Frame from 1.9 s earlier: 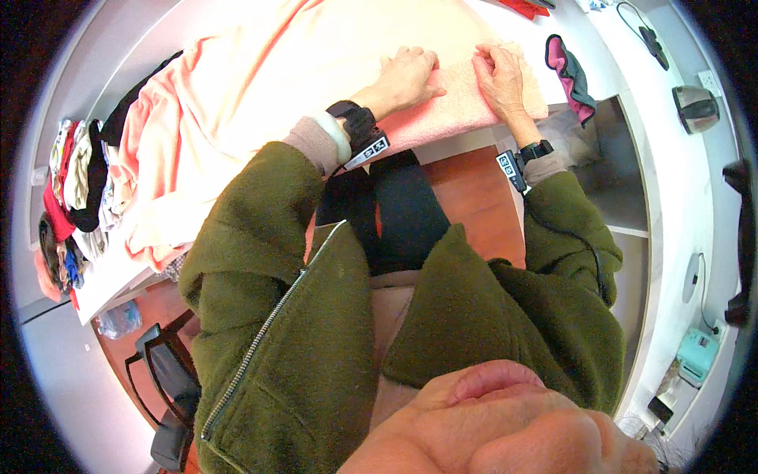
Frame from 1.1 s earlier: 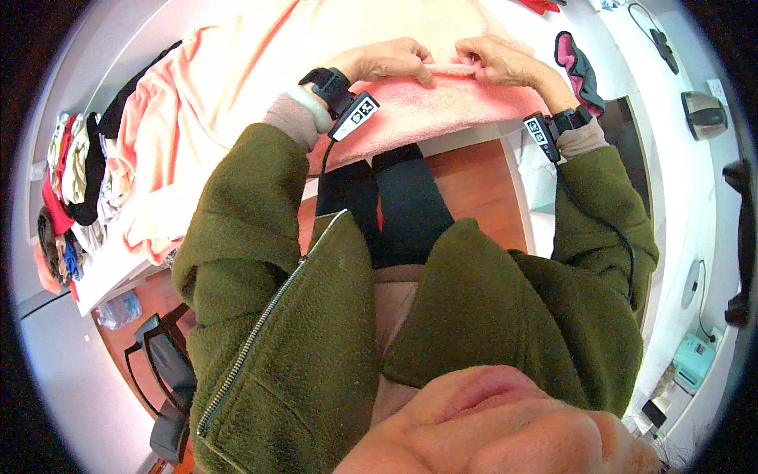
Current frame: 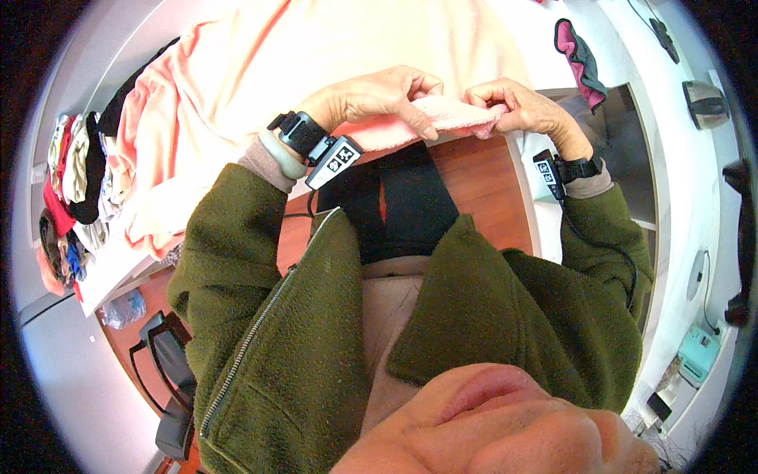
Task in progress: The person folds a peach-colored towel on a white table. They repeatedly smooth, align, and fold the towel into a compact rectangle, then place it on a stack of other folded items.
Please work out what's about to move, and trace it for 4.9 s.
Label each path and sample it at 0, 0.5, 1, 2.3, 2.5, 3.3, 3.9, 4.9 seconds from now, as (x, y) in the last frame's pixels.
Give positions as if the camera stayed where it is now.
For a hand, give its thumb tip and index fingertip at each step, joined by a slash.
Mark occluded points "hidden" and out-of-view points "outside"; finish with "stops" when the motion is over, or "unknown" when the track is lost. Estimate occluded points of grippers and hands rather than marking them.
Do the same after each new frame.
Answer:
peach-colored towel: (326, 62) (326, 69) (320, 77) (325, 113) (316, 118) (296, 97) (322, 101) (324, 82)
left hand: (433, 140)/(432, 119) (450, 136)/(455, 132) (442, 156)/(437, 128) (338, 198)/(330, 188) (330, 213)/(314, 196) (95, 161)/(96, 146) (211, 220)/(205, 210) (190, 135)/(187, 131)
right hand: (489, 135)/(493, 123) (494, 148)/(483, 134) (479, 150)/(480, 145) (545, 178)/(557, 163) (548, 168)/(568, 165) unknown

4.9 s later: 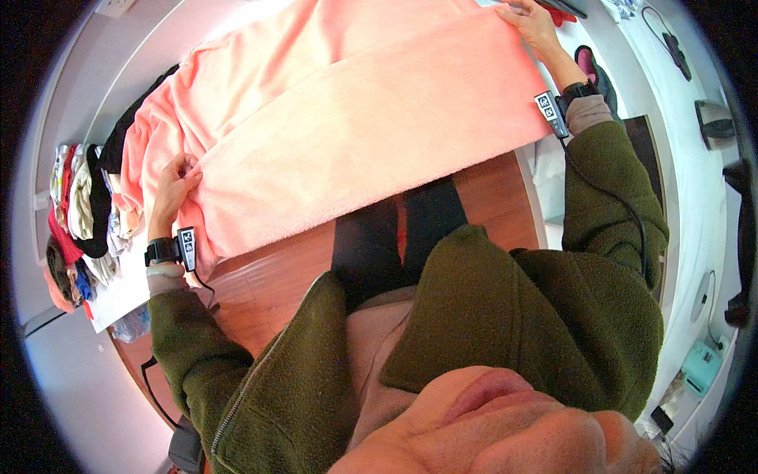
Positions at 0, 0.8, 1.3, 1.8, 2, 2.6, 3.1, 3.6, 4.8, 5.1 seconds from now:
peach-colored towel: (338, 118) (341, 118) (327, 112) (334, 112) (334, 112) (329, 131) (329, 118) (346, 128) (332, 137) (330, 130)
left hand: (200, 174)/(198, 170) (322, 166)/(314, 107) (341, 212)/(326, 139) (272, 58)/(276, 46) (246, 42)/(249, 32) (243, 56)/(236, 39) (186, 66)/(182, 48) (215, 208)/(208, 187) (259, 236)/(262, 224) (300, 205)/(315, 184)
right hand: (500, 9)/(502, 1) (426, 108)/(423, 65) (483, 82)/(489, 48) (420, 5)/outside outside outside outside (555, 57)/(552, 48) (544, 132)/(544, 114) (501, 121)/(504, 101)

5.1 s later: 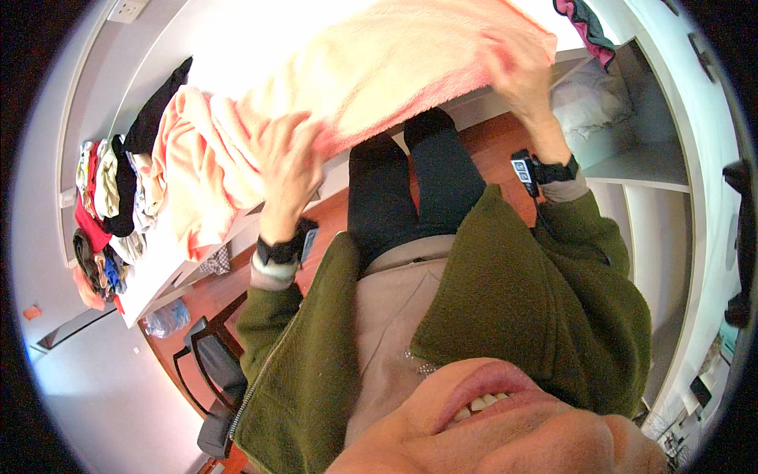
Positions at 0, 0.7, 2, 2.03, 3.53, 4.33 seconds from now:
peach-colored towel: (332, 85) (320, 78) (323, 84) (323, 86) (332, 42) (317, 59)
left hand: (308, 149)/(319, 127) (364, 107)/(357, 79) (384, 67)/(377, 38) (371, 68)/(368, 44) (373, 23)/(372, 3) (296, 58)/(272, 37)
right hand: (485, 53)/(484, 35) (432, 50)/(433, 17) (427, 17)/outside (429, 16)/outside unknown

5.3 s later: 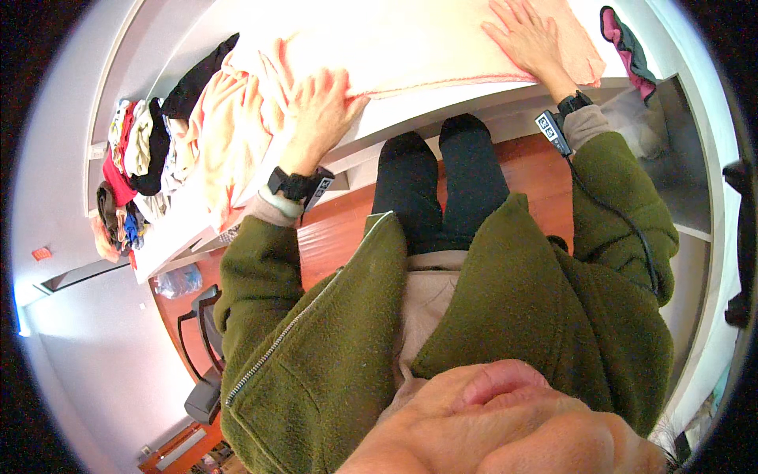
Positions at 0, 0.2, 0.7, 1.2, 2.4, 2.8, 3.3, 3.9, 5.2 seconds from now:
peach-colored towel: (355, 57) (355, 57) (355, 57) (388, 41) (314, 69) (334, 62) (331, 47) (344, 38) (345, 54)
left hand: (364, 100)/(352, 74) (382, 96)/(389, 88) (480, 54)/(470, 28) (504, 51)/(487, 10) (493, 64)/(480, 36) (513, 87)/(526, 67) (449, 27)/(447, 22) (440, 6)/(436, 3) (453, 68)/(440, 48)
right hand: (489, 29)/(496, 4) (490, 30)/(498, 5) (489, 30)/(499, 6) (545, 24)/(567, 9) outside (467, 9)/outside (459, 31)/(463, 2) (463, 31)/(469, 26) (450, 38)/(453, 19)

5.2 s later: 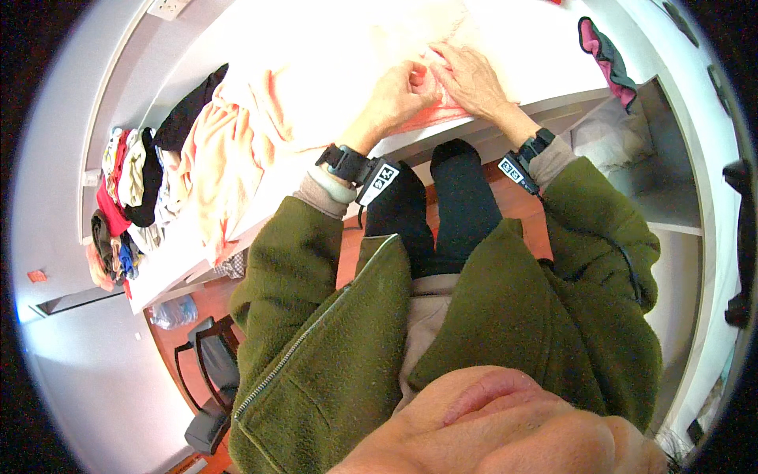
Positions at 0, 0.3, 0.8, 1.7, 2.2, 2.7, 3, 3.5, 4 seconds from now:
peach-colored towel: (332, 89) (329, 90) (328, 101) (351, 85) (340, 89) (335, 96) (340, 96) (344, 95) (344, 89)
left hand: (437, 94)/(424, 75) (425, 93)/(417, 80) (412, 96)/(412, 83) (418, 107)/(407, 83) (316, 113)/(307, 94) (261, 131)/(246, 126) (234, 149)/(222, 139) (271, 126)/(260, 125) (288, 141)/(284, 135)
right hand: (433, 64)/(435, 46) (433, 69)/(434, 48) (415, 97)/(413, 62) (510, 47)/(504, 25) (354, 92)/(361, 78) (366, 67)/(362, 61) (366, 83)/(367, 64) (367, 66)/(370, 60) (371, 59)/(373, 50)

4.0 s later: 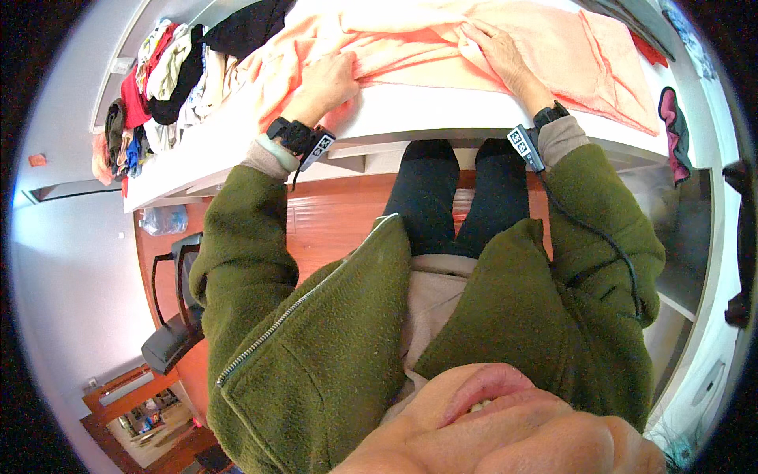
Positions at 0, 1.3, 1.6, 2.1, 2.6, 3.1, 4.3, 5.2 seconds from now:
peach-colored towel: (426, 47) (441, 47) (439, 48) (433, 46) (431, 48) (429, 48) (427, 51) (401, 62)
left hand: (349, 77)/(347, 69) (421, 42)/(428, 34) (417, 33)/(420, 25) (399, 38)/(403, 25) (393, 38)/(394, 26) (374, 40)/(374, 29) (259, 68)/(274, 50) (250, 141)/(244, 133)
right hand: (465, 30)/(467, 23) (474, 25)/(470, 15) (461, 29)/(457, 22) (439, 70)/(430, 51) (436, 79)/(435, 46) (436, 80)/(433, 46) (440, 80)/(437, 49) (443, 82)/(438, 52)

